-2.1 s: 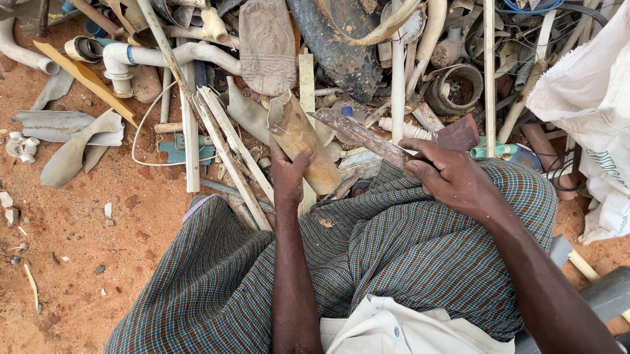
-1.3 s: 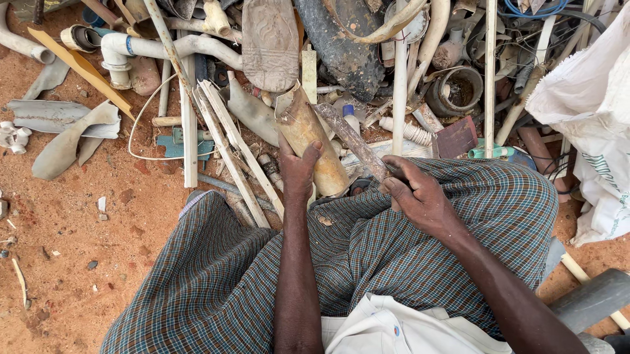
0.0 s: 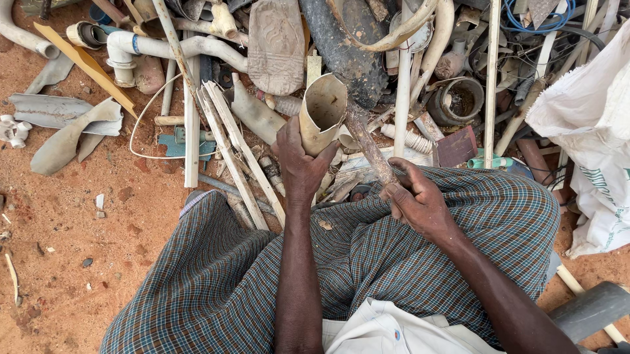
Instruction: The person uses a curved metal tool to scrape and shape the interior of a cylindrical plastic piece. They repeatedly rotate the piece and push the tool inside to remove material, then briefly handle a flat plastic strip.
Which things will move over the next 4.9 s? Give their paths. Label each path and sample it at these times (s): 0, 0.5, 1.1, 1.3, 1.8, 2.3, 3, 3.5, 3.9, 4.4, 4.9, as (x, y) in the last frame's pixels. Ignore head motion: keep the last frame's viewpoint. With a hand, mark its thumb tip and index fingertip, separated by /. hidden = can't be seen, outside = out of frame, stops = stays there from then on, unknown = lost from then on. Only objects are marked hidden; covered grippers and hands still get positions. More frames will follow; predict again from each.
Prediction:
yellowed broken plastic pipe piece: (322, 116) (316, 119) (306, 125) (331, 126) (339, 132) (345, 139) (350, 149) (354, 154) (358, 154) (364, 155) (373, 157)
rusty metal blade: (370, 148) (371, 143) (591, 111) (508, 114) (420, 156) (406, 134) (410, 147) (412, 162) (414, 165) (427, 168) (439, 173)
left hand: (338, 148)/(297, 117) (326, 147)/(290, 118) (329, 154)/(282, 125) (345, 157)/(307, 123) (359, 161)/(319, 129) (363, 159)/(326, 124) (369, 166)/(334, 134) (371, 180)/(346, 143) (377, 183)/(350, 141) (383, 184)/(356, 143) (384, 189)/(364, 141)
right hand: (391, 186)/(391, 163) (395, 185)/(397, 161) (593, 135)/(611, 95) (536, 180)/(537, 144) (472, 196)/(456, 165) (452, 165)/(436, 134) (460, 176)/(439, 146) (457, 197)/(442, 170) (467, 200)/(447, 171) (483, 203)/(460, 177) (499, 200)/(468, 170)

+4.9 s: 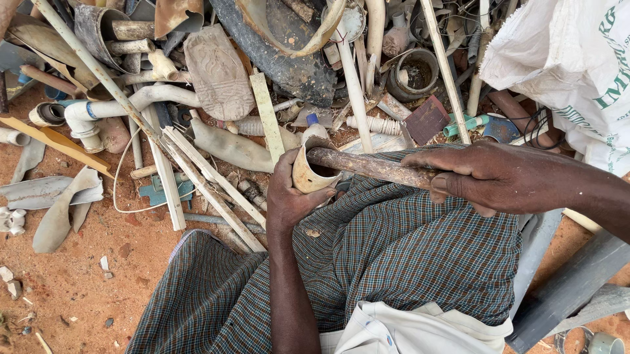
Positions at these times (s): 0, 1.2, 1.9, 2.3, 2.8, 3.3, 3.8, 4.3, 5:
yellowed broken plastic pipe piece: (316, 165) (316, 172) (327, 179) (335, 188) (287, 173) (299, 170) (306, 167) (316, 162) (311, 164)
rusty metal blade: (374, 168) (384, 189) (396, 195) (351, 168) (353, 188) (356, 185) (361, 186) (362, 183) (355, 187)
left hand: (335, 193)/(304, 151) (335, 205)/(316, 153) (340, 214)/(327, 159) (324, 180)/(307, 149) (302, 190)/(279, 151) (312, 199)/(289, 151) (316, 193)/(298, 151) (346, 175)/(305, 144) (342, 173)/(301, 145)
right hand: (433, 183)/(403, 156) (438, 228)/(407, 186) (462, 229)/(422, 194) (417, 230)/(383, 183) (401, 228)/(387, 186) (400, 215)/(385, 179) (402, 214)/(390, 184) (403, 209)/(386, 186) (396, 217)/(377, 192)

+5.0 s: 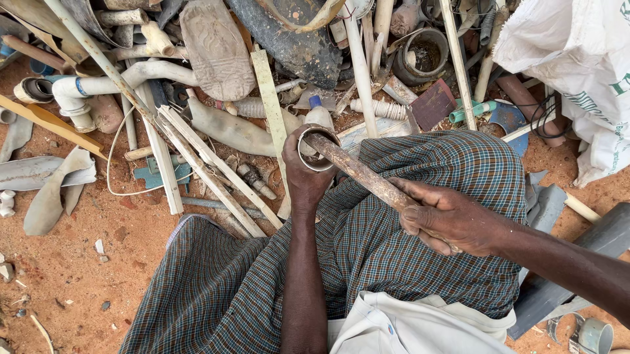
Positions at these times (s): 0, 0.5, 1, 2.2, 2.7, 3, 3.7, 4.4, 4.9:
yellowed broken plastic pipe piece: (318, 148) (314, 148) (317, 157) (318, 158) (313, 158) (313, 156) (312, 157) (318, 159) (298, 154)
rusty metal blade: (364, 175) (360, 176) (357, 188) (365, 187) (365, 178) (363, 173) (360, 174) (364, 185) (370, 156)
left hand: (350, 159)/(308, 128) (347, 156)/(308, 130) (349, 164)/(311, 134) (340, 193)/(321, 138) (336, 184)/(314, 142) (335, 181)/(310, 139) (333, 184)/(310, 140) (341, 182)/(319, 148) (331, 172)/(299, 144)
right hand: (407, 207)/(386, 180) (406, 218)/(389, 183) (404, 233)/(387, 200) (407, 217)/(387, 194) (408, 202)/(393, 179) (401, 194)/(386, 179) (398, 188)/(382, 170) (396, 207)/(382, 184) (411, 208)/(394, 174)

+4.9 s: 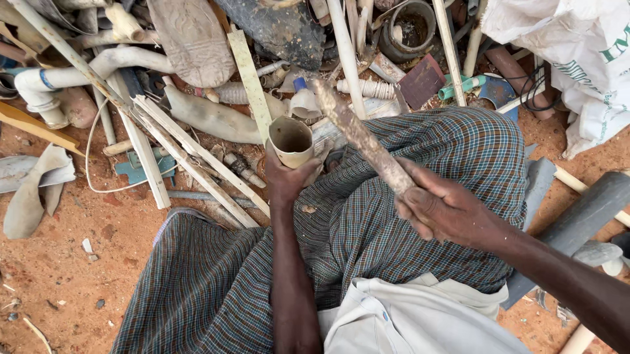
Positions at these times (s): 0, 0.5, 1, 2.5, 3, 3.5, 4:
yellowed broken plastic pipe piece: (292, 144) (299, 146) (305, 146) (306, 147) (303, 152) (304, 164) (313, 146)
rusty metal blade: (366, 143) (353, 171) (352, 166) (373, 101) (359, 108) (333, 137) (330, 130)
left hand: (326, 161)/(293, 132) (326, 166)/(295, 134) (328, 170)/(300, 133) (334, 165)/(299, 123) (312, 174)/(289, 133) (253, 156)/(287, 131) (284, 147)/(280, 131)
right hand: (409, 196)/(391, 161) (393, 198)/(380, 171) (388, 184)/(375, 159) (402, 153)/(401, 119) (393, 162)/(390, 126) (364, 186)/(357, 143) (358, 185)/(355, 139)

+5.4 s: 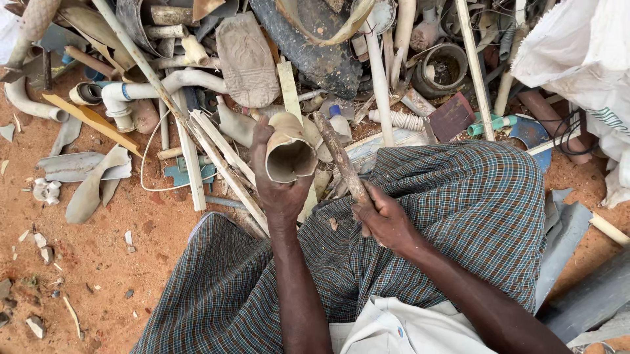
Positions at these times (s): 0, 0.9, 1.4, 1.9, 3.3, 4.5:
yellowed broken plastic pipe piece: (289, 149) (300, 143) (318, 143) (355, 145) (324, 151) (358, 154)
rusty metal blade: (343, 162) (356, 155) (366, 116) (377, 94) (386, 138) (411, 148)
left hand: (318, 157)/(272, 127) (330, 161)/(297, 145) (350, 166)/(307, 147) (379, 173)/(347, 150) (334, 175)/(302, 137) (356, 185)/(338, 142)
right hand: (357, 206)/(357, 181) (371, 209)/(373, 177) (374, 200)/(386, 151) (386, 175)/(401, 129) (433, 191)/(431, 142) (480, 177)/(463, 151)

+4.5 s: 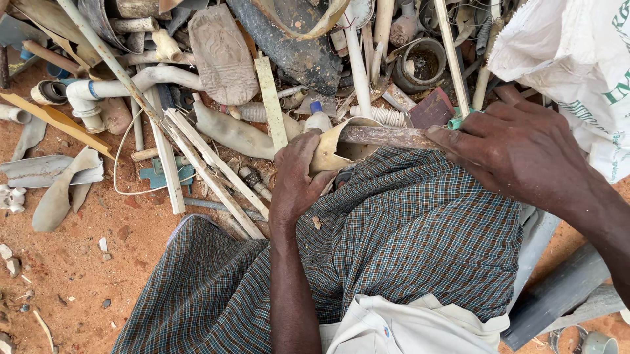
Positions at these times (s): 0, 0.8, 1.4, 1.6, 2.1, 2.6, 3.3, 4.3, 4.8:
yellowed broken plastic pipe piece: (340, 146) (305, 138) (281, 139) (271, 143) (262, 152) (260, 158) (260, 163) (245, 160) (243, 163)
rusty metal blade: (392, 137) (351, 154) (346, 162) (338, 165) (324, 156) (317, 164) (320, 173) (318, 178) (312, 171)
left hand: (339, 177)/(319, 134) (306, 159)/(285, 128) (264, 156)/(262, 143) (253, 159)/(273, 147) (247, 159)/(261, 145) (245, 162)/(260, 146) (242, 165)/(256, 157) (222, 170)/(252, 149) (220, 170)/(242, 151)
right hand: (460, 163)/(442, 138) (410, 181)/(389, 153) (404, 169)/(382, 160) (396, 171)/(363, 161) (375, 168)/(362, 158) (361, 173)/(342, 159) (355, 185)/(349, 174) (371, 196)/(348, 171) (355, 188)/(340, 168)

